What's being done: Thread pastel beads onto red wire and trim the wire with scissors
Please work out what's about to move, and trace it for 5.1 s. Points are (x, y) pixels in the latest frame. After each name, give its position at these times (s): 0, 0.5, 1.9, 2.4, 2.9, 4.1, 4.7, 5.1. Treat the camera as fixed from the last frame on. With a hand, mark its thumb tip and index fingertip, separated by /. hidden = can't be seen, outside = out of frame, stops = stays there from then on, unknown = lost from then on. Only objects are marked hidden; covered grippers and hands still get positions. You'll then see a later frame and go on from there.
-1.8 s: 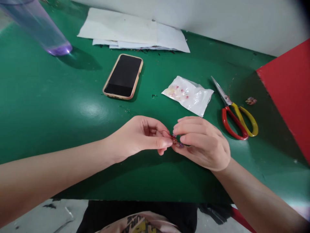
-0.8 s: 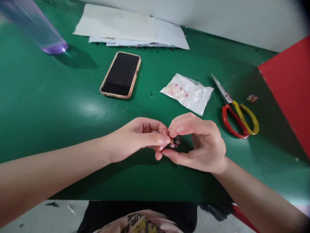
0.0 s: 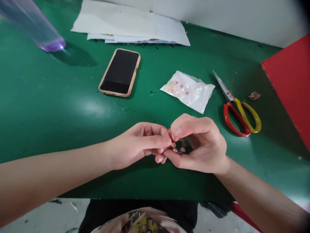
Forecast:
pastel beads on red wire: (178, 147) (180, 147) (175, 116) (167, 114) (165, 110) (155, 101) (150, 93) (134, 81)
scissors with red and yellow handles: (233, 104) (233, 104) (233, 104) (233, 104) (233, 103) (273, 36) (215, 89) (196, 107)
left hand: (174, 141)/(165, 150) (175, 139)/(173, 151) (161, 113)/(170, 109) (166, 121)/(171, 117) (164, 118)/(169, 115) (154, 103)/(158, 109) (149, 95)/(153, 99) (136, 81)/(141, 84)
right hand: (168, 151)/(177, 144) (169, 152)/(179, 145) (181, 118)/(177, 115) (176, 121)/(177, 116) (242, 122)/(246, 118) (221, 91)/(224, 74) unknown

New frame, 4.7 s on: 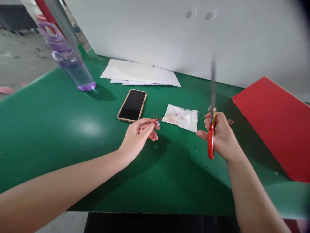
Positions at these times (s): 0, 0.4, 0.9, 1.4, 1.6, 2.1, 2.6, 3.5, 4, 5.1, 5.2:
pastel beads on red wire: (156, 122) (146, 114) (151, 119) (155, 123) (155, 123) (156, 123) (156, 123) (157, 124) (158, 124) hidden hidden
scissors with red and yellow handles: (196, 121) (187, 131) (186, 133) (185, 135) (184, 136) (185, 138) (187, 135) (199, 125) (187, 132) (185, 135) (185, 135)
left hand: (156, 123)/(158, 126) (148, 115)/(150, 116) (152, 121)/(155, 122) (156, 124)/(158, 125) (156, 124)/(159, 125) (157, 124)/(159, 128) (156, 123)/(158, 127) (157, 124)/(157, 124) (158, 122)/(159, 130) (160, 125)/(164, 130) (160, 125)/(164, 130)

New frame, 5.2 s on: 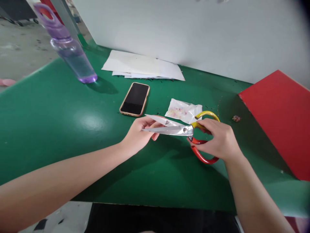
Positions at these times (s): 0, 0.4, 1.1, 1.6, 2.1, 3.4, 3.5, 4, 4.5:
pastel beads on red wire: hidden (162, 127) (160, 119) stops
scissors with red and yellow handles: (189, 131) (190, 128) (199, 121) (188, 127) (186, 128) (192, 126) (197, 123) (194, 123) (186, 129)
left hand: (164, 120)/(168, 125) (162, 122)/(165, 129) (160, 116)/(164, 120) (161, 116)/(162, 122) (162, 118)/(161, 127) (162, 118)/(161, 124) (162, 118)/(162, 123) (161, 119)/(164, 120) (161, 119)/(165, 118)
right hand: (193, 138)/(195, 127) (194, 134)/(204, 135) (185, 134)/(200, 125) (185, 135)/(196, 124) (185, 135)/(195, 124) (194, 131)/(205, 136) (195, 130)/(206, 135) (188, 131)/(197, 124) (183, 138)/(191, 129)

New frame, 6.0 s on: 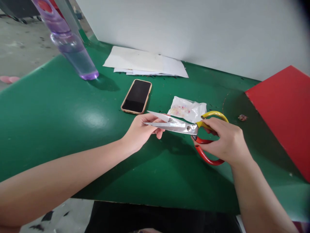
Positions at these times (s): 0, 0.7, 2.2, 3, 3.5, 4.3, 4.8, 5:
pastel beads on red wire: hidden hidden (170, 125) (174, 139) stops
scissors with red and yellow handles: (193, 129) (195, 131) (186, 122) stops
left hand: (164, 119)/(169, 121) (165, 121)/(169, 124) (172, 125)/(170, 127) (179, 142)/(179, 138) (177, 140)/(178, 138) (179, 144)/(179, 142) stops
right hand: (198, 137)/(201, 127) (200, 138)/(205, 133) (203, 127)/(203, 124) (181, 143)/(182, 141) (182, 144)/(189, 145) (182, 144)/(187, 142) (183, 143)/(185, 144) (183, 143)/(184, 144)

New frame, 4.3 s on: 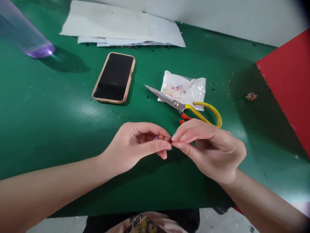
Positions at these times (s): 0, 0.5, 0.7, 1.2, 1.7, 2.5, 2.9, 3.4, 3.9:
left hand: (170, 144)/(171, 142) (170, 146)/(171, 145) (171, 145)/(171, 145) (170, 144)/(170, 143) (170, 145)/(171, 145) (171, 150)/(170, 151) (169, 146)/(170, 145) stops
right hand: (175, 145)/(181, 146) (176, 144)/(177, 150) (175, 144)/(176, 149) (176, 144)/(178, 148) (177, 144)/(178, 150) (178, 150)/(176, 155) (176, 147)/(176, 151) (175, 144)/(175, 145) (176, 141)/(175, 147)

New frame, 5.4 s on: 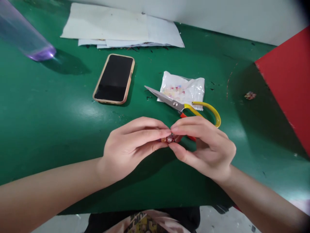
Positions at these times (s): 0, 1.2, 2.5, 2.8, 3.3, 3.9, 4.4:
pastel beads on red wire: (168, 139) (166, 145) (168, 129) (169, 136) (170, 137) (168, 136) (172, 148)
left hand: (166, 142)/(174, 137) (170, 148)/(168, 148) (166, 134)/(163, 126) (163, 139)/(166, 135) (165, 141)/(170, 139) (169, 151)/(172, 135) (163, 142)/(171, 140)
right hand: (171, 145)/(171, 134) (172, 148)/(174, 152) (172, 139)/(172, 123) (170, 142)/(168, 132) (172, 141)/(170, 138) (175, 139)/(175, 127) (176, 143)/(178, 144)

